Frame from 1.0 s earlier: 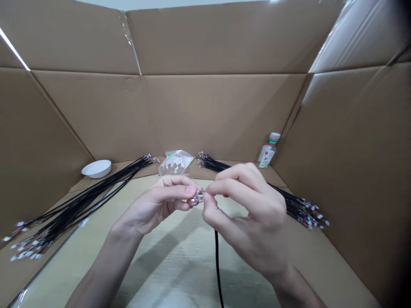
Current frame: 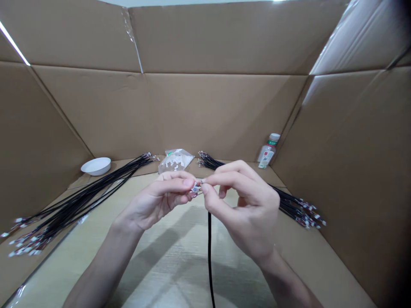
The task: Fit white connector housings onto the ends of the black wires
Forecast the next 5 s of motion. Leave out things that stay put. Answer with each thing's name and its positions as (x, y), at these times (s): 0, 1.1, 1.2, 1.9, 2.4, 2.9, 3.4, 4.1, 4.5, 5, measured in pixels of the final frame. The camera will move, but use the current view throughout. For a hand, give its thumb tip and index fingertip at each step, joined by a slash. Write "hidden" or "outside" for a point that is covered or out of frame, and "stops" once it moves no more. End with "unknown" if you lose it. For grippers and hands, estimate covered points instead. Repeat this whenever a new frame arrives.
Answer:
black cable with white connector: (209, 246) (203, 253) (203, 254) (203, 252) (198, 251) (194, 250) (193, 248) (197, 251) (202, 242) (190, 254)
left hand: (198, 183)/(194, 186) (207, 191)/(204, 194) (208, 192)/(204, 194) (203, 188)/(202, 192) (190, 193)/(194, 193) (187, 191)/(186, 193) (185, 178)/(187, 183) (196, 191)/(197, 188) (196, 179)/(189, 172) (194, 192)/(200, 189)
right hand: (208, 185)/(203, 189) (214, 196)/(214, 206) (214, 196)/(214, 206) (213, 197)/(213, 205) (196, 198)/(201, 202) (192, 195)/(195, 201) (193, 187)/(198, 198) (199, 190)/(204, 200) (204, 172)/(205, 182) (193, 189)/(198, 199)

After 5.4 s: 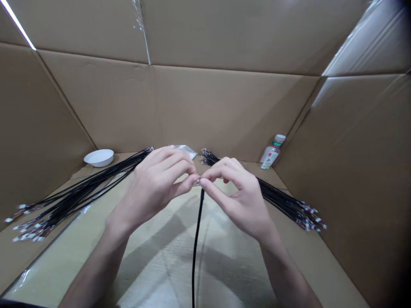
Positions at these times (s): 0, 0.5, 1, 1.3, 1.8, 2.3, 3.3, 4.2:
black cable with white connector: (195, 241) (126, 295) (184, 250) (199, 211) (179, 245) (175, 267) (216, 245) (213, 233)
left hand: (195, 177)/(192, 177) (175, 151)/(174, 157) (139, 139)/(139, 146) (137, 130)/(151, 130) (167, 154)/(170, 154) (187, 169)/(182, 166) (187, 175)/(190, 175) (206, 173)/(202, 171)
right hand: (203, 180)/(204, 187) (136, 248)/(148, 226) (166, 219)/(164, 222) (202, 208)/(195, 208) (204, 252)/(192, 250) (187, 183)/(188, 179) (198, 183)/(194, 182) (209, 176)/(210, 184)

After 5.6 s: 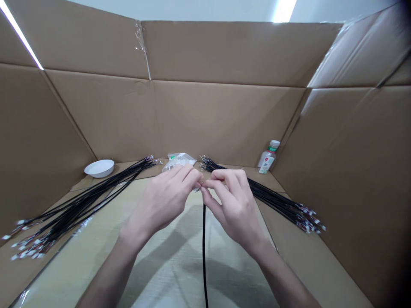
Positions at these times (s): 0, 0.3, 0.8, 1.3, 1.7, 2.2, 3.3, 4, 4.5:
left hand: (192, 180)/(193, 188) (202, 180)/(200, 182) (209, 184)/(206, 184) (212, 182)/(207, 182) (212, 183)/(208, 182) (214, 181)/(209, 181) (206, 179)/(208, 178) (202, 188)/(205, 185) (194, 188)/(200, 184)
right hand: (207, 187)/(203, 188) (210, 182)/(208, 186) (211, 186)/(212, 194) (214, 188)/(216, 198) (214, 187)/(217, 196) (214, 184)/(219, 195) (210, 181)/(211, 191) (207, 183)/(208, 193) (205, 186)/(204, 189)

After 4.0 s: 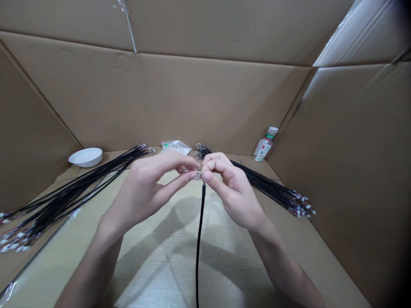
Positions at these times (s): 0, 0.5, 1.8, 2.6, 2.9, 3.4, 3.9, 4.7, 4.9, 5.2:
black cable with white connector: (199, 237) (195, 236) (194, 236) (198, 242) (199, 242) (200, 243) (195, 236) (231, 231) (227, 230) (215, 229)
left hand: (195, 177)/(198, 173) (186, 176)/(193, 172) (190, 164)/(192, 162) (206, 181)/(202, 183) (209, 185)/(203, 185) (211, 182)/(204, 185) (202, 171)/(199, 172) (201, 170)/(198, 169) (201, 167)/(200, 166) (193, 163)/(196, 155)
right hand: (200, 171)/(202, 181) (199, 174)/(197, 178) (203, 172)/(201, 178) (216, 185)/(216, 195) (217, 188)/(220, 198) (216, 184)/(215, 192) (210, 173)/(208, 174) (204, 172)/(206, 180) (205, 169)/(206, 177) (210, 161)/(207, 169)

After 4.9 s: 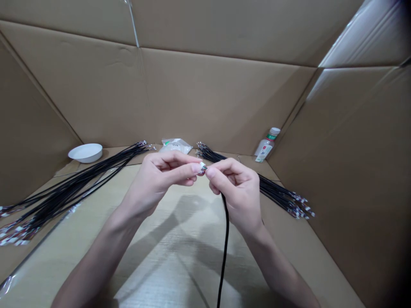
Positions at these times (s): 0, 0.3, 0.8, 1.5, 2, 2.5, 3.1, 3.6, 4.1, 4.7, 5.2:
black cable with white connector: (227, 231) (215, 230) (207, 228) (206, 231) (212, 228) (210, 225) (214, 232) (203, 234) (196, 232) (197, 232) (177, 238)
left hand: (202, 166)/(201, 165) (194, 162)/(198, 155) (198, 172)/(206, 169) (196, 167)/(200, 166) (194, 168)/(208, 164) (196, 168)/(203, 165) (198, 192)/(202, 162) (191, 189)/(198, 181) (192, 184)/(202, 180) (188, 182)/(193, 181) (196, 187)/(202, 185)
right hand: (206, 169)/(207, 177) (211, 161)/(208, 169) (212, 162)/(207, 168) (203, 171)/(201, 168) (210, 163)/(210, 165) (209, 165)/(210, 163) (199, 186)/(203, 167) (200, 178)/(197, 183) (203, 171)/(203, 177) (211, 169)/(212, 179) (204, 181)/(205, 187)

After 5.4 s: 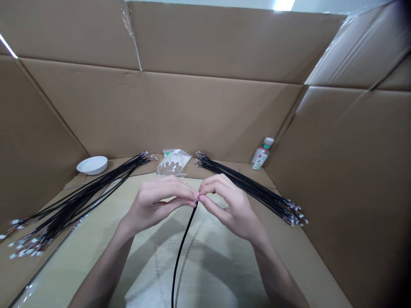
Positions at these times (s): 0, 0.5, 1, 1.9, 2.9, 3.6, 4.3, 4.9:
black cable with white connector: (180, 250) (195, 247) (186, 251) (187, 246) (193, 244) (192, 258) stops
left hand: (194, 203)/(199, 203) (192, 198)/(194, 194) (192, 200)/(197, 200) (195, 193)/(192, 188) (188, 187)/(195, 184) (188, 191)/(192, 190) (188, 195)/(189, 197) (187, 195)/(190, 195)
right hand: (200, 197)/(200, 201) (207, 191)/(208, 198) (201, 201)/(201, 199) (204, 191)/(202, 186) (204, 186)/(207, 189) (196, 204)/(196, 208) (194, 203)/(196, 206) (193, 198)/(197, 204)

